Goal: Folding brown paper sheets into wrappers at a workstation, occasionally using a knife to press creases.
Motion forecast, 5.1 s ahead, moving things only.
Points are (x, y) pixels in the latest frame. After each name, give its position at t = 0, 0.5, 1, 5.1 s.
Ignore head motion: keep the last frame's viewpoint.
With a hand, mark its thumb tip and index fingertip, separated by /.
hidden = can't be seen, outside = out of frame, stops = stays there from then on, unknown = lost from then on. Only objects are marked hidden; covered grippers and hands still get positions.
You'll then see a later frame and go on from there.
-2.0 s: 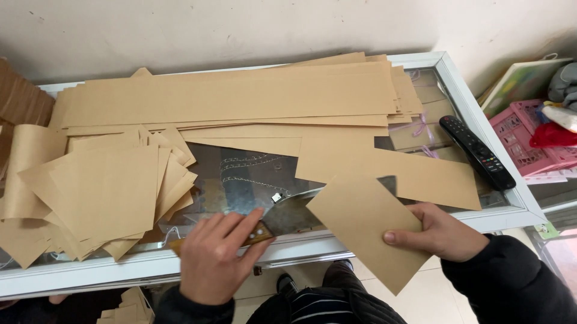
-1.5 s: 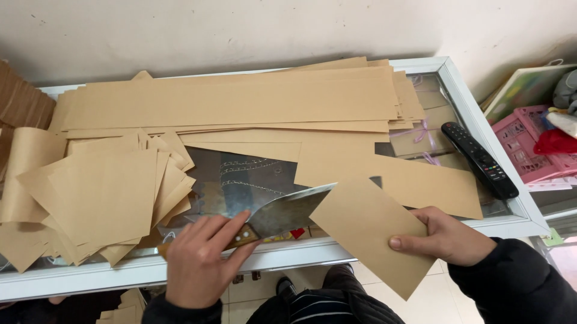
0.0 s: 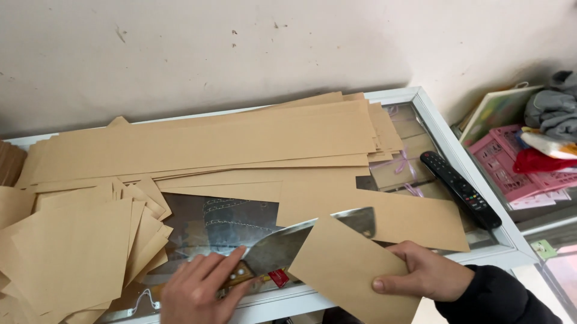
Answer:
cleaver with wooden handle: (266, 254) (274, 256) (211, 237) (231, 238)
folded brown paper sheet: (353, 274) (339, 286) (357, 251) hidden
left hand: (253, 282)/(242, 249) (261, 281)/(251, 253) (212, 268)/(192, 252) (301, 246)/(288, 234)
right hand: (374, 286)/(361, 282) (353, 299)/(339, 291) (370, 260)/(360, 260) (393, 256)/(390, 218)

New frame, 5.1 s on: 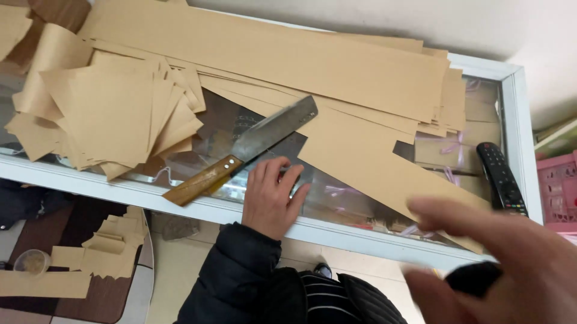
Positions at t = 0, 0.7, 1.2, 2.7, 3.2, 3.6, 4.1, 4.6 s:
cleaver with wooden handle: (245, 151) (215, 147) (211, 140) stops
brown paper strip: (397, 184) (397, 184) (385, 177) (395, 179) (370, 165) (292, 140) (241, 136) (324, 169)
left hand: (306, 184)/(299, 168) (200, 176)/(195, 157) (269, 204)/(270, 185) (356, 166)/(335, 147) (333, 161)/(334, 172) (258, 147)/(261, 134) (239, 152)/(244, 122) (287, 156)/(289, 137)
right hand: (392, 217)/(407, 180) (377, 192)/(399, 151) (373, 191)/(395, 154) (368, 202)/(398, 156) (376, 197)/(412, 148) (418, 183)/(414, 159) (381, 191)/(362, 171) (407, 196)/(399, 202)

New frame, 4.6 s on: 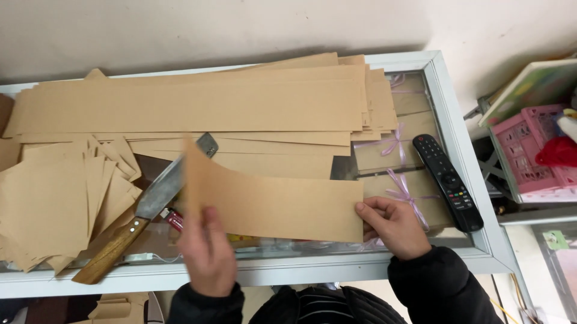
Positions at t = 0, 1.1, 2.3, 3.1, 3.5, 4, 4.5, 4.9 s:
brown paper strip: (266, 205) (314, 212) (313, 213) (314, 214) (314, 214) (306, 214) stops
red lighter: (175, 220) (175, 220) (175, 220) (175, 220) (175, 220) (175, 220) (164, 229) (201, 233)
left hand: (211, 213)/(207, 195) (317, 235)/(307, 197) (281, 233)/(279, 200) (281, 234)/(280, 201) (282, 233)/(278, 202) (279, 234)/(274, 204) (195, 233)/(185, 219) (220, 237)/(209, 219)
right hand: (357, 207)/(353, 213) (354, 206)/(356, 218) (356, 208)/(356, 218) (356, 208)/(356, 218) (357, 208)/(359, 215) (276, 227)/(281, 197) (271, 229)/(279, 201) (264, 241)/(272, 217)

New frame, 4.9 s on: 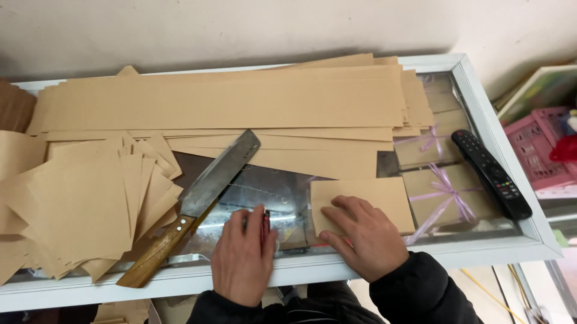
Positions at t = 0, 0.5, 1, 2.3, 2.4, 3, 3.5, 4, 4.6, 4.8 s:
red lighter: (265, 225) (297, 204) (313, 177) (319, 216) (319, 209) (322, 219) (318, 181) (324, 179) (293, 223) (286, 224)
left hand: (273, 232)/(261, 214) (303, 209)/(301, 199) (313, 180)/(309, 173) (318, 222)/(317, 209) (319, 220)/(319, 208) (318, 226)/(318, 212) (314, 192)/(312, 181) (317, 190)/(315, 181) (284, 230)/(276, 201) (277, 228)/(267, 201)
right hand: (322, 234)/(324, 210) (328, 243)/(326, 215) (330, 248)/(327, 217) (332, 248)/(326, 219) (332, 248)/(326, 219) (332, 248)/(325, 219) (332, 249)/(325, 220) (336, 246)/(330, 220) (366, 213)/(362, 172) (375, 214)/(372, 170)

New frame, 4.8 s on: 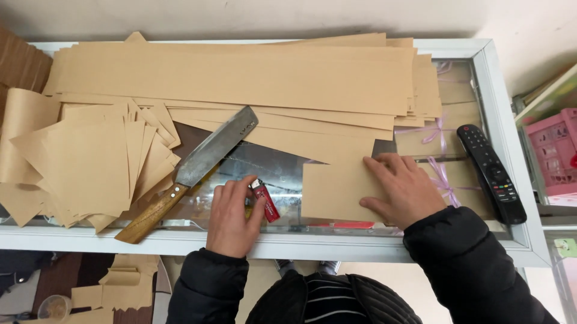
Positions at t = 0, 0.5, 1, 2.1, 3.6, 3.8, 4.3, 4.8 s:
cleaver with wooden handle: (188, 175) (188, 175) (188, 175) (187, 175) (267, 180) stops
brown paper strip: (352, 192) (351, 189) (346, 195) (375, 171) (411, 174) stops
red lighter: (265, 201) (278, 207) stops
left hand: (263, 204)/(255, 178) (294, 198)/(285, 165) (315, 193)/(315, 197) (191, 199)/(169, 180) (262, 205)/(242, 183) (260, 205)/(240, 183) (258, 207)/(238, 186) (260, 209)/(239, 188)
right hand: (362, 201)/(365, 157) (373, 193)/(379, 183) (364, 205)/(363, 187) (386, 176)/(374, 187) (424, 182)/(410, 181) stops

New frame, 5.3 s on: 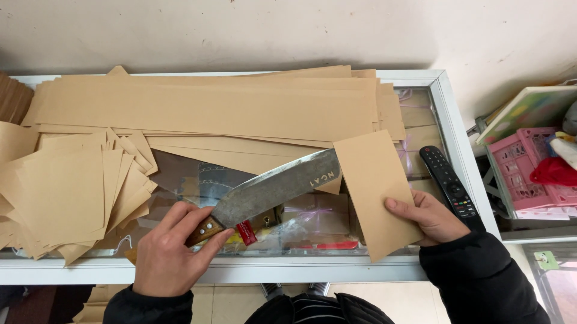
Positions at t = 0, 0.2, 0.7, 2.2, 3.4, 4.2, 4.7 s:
cleaver with wooden handle: (237, 205) (239, 205) (284, 200) (256, 208) (284, 208) (282, 210) (277, 215)
brown paper strip: (378, 194) (374, 195) (349, 211) (370, 210) (346, 221) (345, 224) (348, 226)
left hand: (231, 231)/(212, 212) (234, 230)/(214, 211) (278, 219)/(259, 201) (245, 232)/(228, 208) (277, 226)/(261, 204) (274, 229)/(259, 207) (270, 236)/(255, 212)
right hand: (390, 203)/(378, 201) (385, 205)/(373, 201) (360, 221)/(351, 221) (379, 220)/(371, 222) (358, 229)/(352, 233) (359, 233)/(350, 234) (361, 234)/(354, 237)

